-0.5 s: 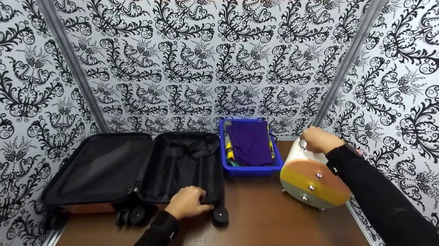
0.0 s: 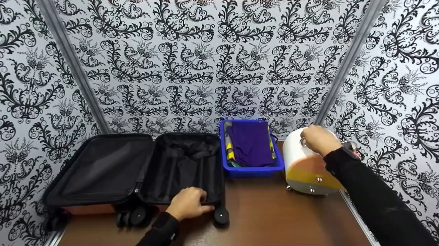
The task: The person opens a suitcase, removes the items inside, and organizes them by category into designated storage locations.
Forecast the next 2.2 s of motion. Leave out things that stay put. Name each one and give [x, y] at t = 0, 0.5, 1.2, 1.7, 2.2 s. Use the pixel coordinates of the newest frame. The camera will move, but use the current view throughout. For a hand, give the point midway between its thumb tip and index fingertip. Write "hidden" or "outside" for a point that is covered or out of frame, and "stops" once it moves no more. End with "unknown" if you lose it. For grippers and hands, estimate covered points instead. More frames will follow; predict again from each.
round white drawer organizer: [312, 163] [307, 156] [305, 148] [302, 143] hidden
right hand: [307, 143] [304, 139] [302, 133] [299, 128] unknown

